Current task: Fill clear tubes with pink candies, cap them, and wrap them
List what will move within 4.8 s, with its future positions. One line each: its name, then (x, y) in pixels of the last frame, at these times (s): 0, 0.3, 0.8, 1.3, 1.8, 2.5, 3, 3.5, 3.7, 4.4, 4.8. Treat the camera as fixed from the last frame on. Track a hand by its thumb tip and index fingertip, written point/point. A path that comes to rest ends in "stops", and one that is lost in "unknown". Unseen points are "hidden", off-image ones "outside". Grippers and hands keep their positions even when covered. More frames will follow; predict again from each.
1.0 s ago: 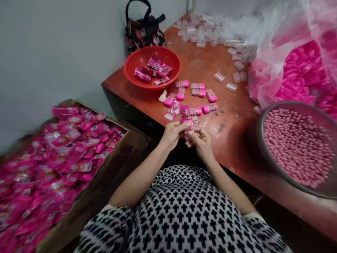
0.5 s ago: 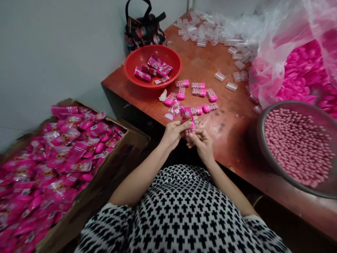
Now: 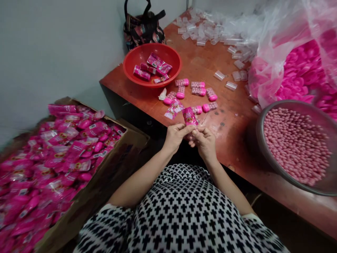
pink-capped candy tube: (192, 126) (188, 125) (185, 126) (25, 156) hidden hidden hidden hidden hidden hidden hidden
pink printed wrapper sleeve: (190, 117) (185, 118) (184, 122) (21, 157) hidden hidden hidden hidden hidden hidden hidden
pink printed wrapper sleeve: hidden hidden hidden hidden hidden hidden hidden hidden hidden (180, 113) (178, 122)
left hand: (195, 126)/(192, 130) (190, 123)/(189, 129) (188, 127)/(187, 131) (39, 155)/(75, 142) (103, 127)/(97, 115) (26, 194)/(28, 180) (60, 123)/(52, 111) (64, 131)/(59, 117) (143, 119)/(145, 110) (180, 118)/(182, 114) (178, 124)/(180, 128)
right hand: (192, 131)/(194, 131) (190, 133)/(194, 132) (190, 134)/(192, 132) (174, 134)/(178, 133) (126, 136)/(128, 127) (111, 147)/(113, 143) (127, 147)/(128, 146) (153, 146)/(152, 148) (165, 140)/(163, 141) (187, 115)/(188, 113) (180, 120)/(184, 115)

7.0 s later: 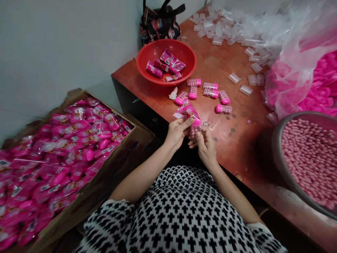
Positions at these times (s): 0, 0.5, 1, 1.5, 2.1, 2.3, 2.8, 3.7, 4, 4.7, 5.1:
pink-capped candy tube: (195, 128) (198, 125) (199, 126) (187, 126) hidden hidden hidden hidden hidden hidden hidden
pink printed wrapper sleeve: (191, 114) (196, 114) (196, 119) (185, 123) hidden hidden hidden hidden hidden hidden hidden
pink-capped candy tube: (224, 109) (224, 109) (224, 109) (224, 109) (224, 109) (224, 109) (224, 109) (221, 113) (211, 124) (204, 131) (205, 128)
pink printed wrapper sleeve: hidden hidden hidden hidden (184, 110) (185, 107) (197, 104) (188, 118) (188, 120) (196, 117) (202, 113)
left hand: (195, 119)/(192, 121) (202, 121)/(196, 127) (205, 129)/(198, 135) (191, 132)/(190, 134) (184, 110)/(185, 102) (187, 110)/(187, 105) (193, 117)/(194, 111) (188, 119)/(189, 120) (189, 118)/(189, 119) (203, 119)/(198, 126) (207, 121)/(200, 127)
right hand: (197, 132)/(196, 129) (200, 131)/(199, 129) (203, 130)/(205, 131) (193, 133)/(196, 132) (198, 129)/(198, 133) (199, 128)/(199, 132) (197, 108)/(200, 107) (219, 117)/(223, 116) (209, 127)/(212, 128) (200, 134)/(204, 134) (199, 133)/(204, 133)

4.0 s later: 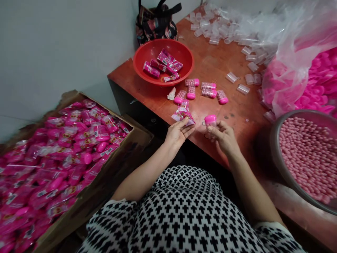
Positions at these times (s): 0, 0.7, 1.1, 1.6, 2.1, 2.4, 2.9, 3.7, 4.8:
pink-capped candy tube: (211, 124) (203, 131) (202, 128) (202, 128) (201, 125) (197, 126) (175, 127) (42, 121) (42, 121)
pink printed wrapper sleeve: (187, 120) (194, 116) (197, 113) (197, 115) (197, 117) (194, 119) (176, 128) (44, 124) (44, 124)
pink printed wrapper sleeve: hidden hidden hidden hidden hidden hidden hidden (183, 112) (190, 122)
left hand: (188, 118)/(188, 119) (202, 119)/(197, 127) (206, 121)/(200, 128) (209, 124)/(205, 129) (209, 127)/(205, 133) (207, 127)/(202, 130) (183, 137)/(184, 138) (185, 111)/(185, 111) (193, 122)/(189, 125)
right hand: (208, 127)/(212, 128) (200, 134)/(203, 134) (199, 133)/(204, 133) (202, 132)/(206, 132) (201, 133)/(205, 133) (204, 136)/(204, 132) (183, 141)/(190, 137) (195, 124)/(199, 129) unknown

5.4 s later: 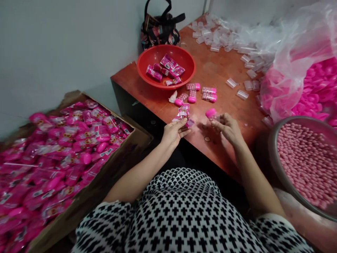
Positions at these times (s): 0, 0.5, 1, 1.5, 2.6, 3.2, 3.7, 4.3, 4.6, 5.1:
pink-capped candy tube: (213, 117) (204, 133) (206, 133) (203, 134) (211, 134) (204, 132) (207, 131) (206, 133) (206, 131) hidden
pink printed wrapper sleeve: (186, 123) (193, 122) (201, 122) (201, 123) (210, 131) (204, 119) (205, 119) (205, 122) (206, 126) hidden
left hand: (187, 119)/(186, 122) (199, 120)/(196, 124) (208, 126)/(204, 129) (207, 126)/(203, 130) (211, 141)/(205, 145) (210, 126)/(204, 129) (212, 127)/(206, 130) (212, 130)/(207, 135) (211, 136)/(206, 141) (96, 130)/(127, 120)
right hand: (211, 121)/(217, 121) (200, 138)/(204, 136) (203, 138)/(206, 138) (199, 140)/(205, 140) (217, 127)/(213, 126) (210, 139)/(211, 134) (206, 142)/(207, 140) (205, 142)/(207, 142) (205, 142)/(208, 140) (202, 136)/(205, 136)

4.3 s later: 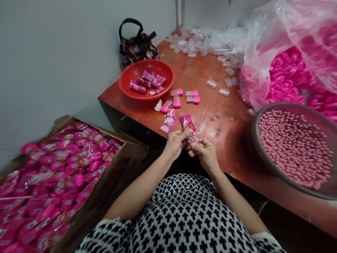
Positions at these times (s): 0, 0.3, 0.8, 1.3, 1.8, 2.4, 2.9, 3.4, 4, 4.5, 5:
pink-capped candy tube: (193, 100) (193, 100) (193, 100) (193, 100) (193, 100) (193, 100) (193, 100) (190, 98) (200, 107) (184, 130) (183, 130)
left hand: (194, 130)/(192, 135) (194, 136)/(192, 142) (74, 151)/(107, 136) (160, 107)/(159, 102) (169, 118)/(168, 112) (172, 118)/(172, 121) (177, 123)/(177, 128) (176, 126)/(174, 129) (170, 121)/(170, 126) (168, 116)/(171, 122) (176, 117)/(177, 120)
right hand: (191, 143)/(193, 143) (190, 143)/(195, 140) (185, 138)/(191, 136) (186, 137)/(190, 139) (184, 135)/(188, 138) (180, 124)/(184, 126) (177, 120)/(182, 114) (185, 100)/(186, 99) (198, 111)/(203, 108) (188, 130)/(187, 128) (187, 133)/(186, 130)

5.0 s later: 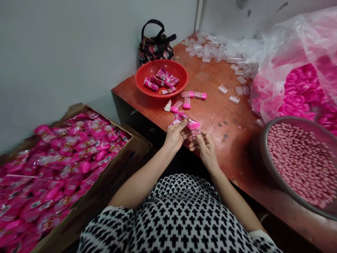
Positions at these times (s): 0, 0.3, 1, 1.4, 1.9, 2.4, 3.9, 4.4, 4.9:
pink-capped candy tube: (194, 131) (195, 131) (197, 130) (198, 129) (195, 127) (73, 124) (44, 132) stops
pink printed wrapper sleeve: (184, 119) (188, 117) (193, 116) (194, 117) (192, 121) (71, 124) (46, 135) stops
pink-capped candy tube: (186, 103) (186, 103) (186, 103) (186, 103) (186, 103) (186, 103) (186, 103) (194, 116) (188, 131)
left hand: (188, 118)/(187, 122) (195, 121)/(192, 123) (200, 123)/(195, 127) (201, 125)/(197, 130) (199, 129)/(198, 131) (107, 120)/(122, 115) (175, 124)/(174, 127) (168, 119)/(168, 121) (181, 119)/(180, 124)
right hand: (197, 135)/(196, 132) (196, 135)/(197, 131) (198, 135)/(201, 132) (199, 135)/(202, 133) (200, 136)/(201, 133) (198, 132)/(198, 134) (188, 102)/(182, 99) (190, 121)/(196, 123) (187, 134)/(188, 136)

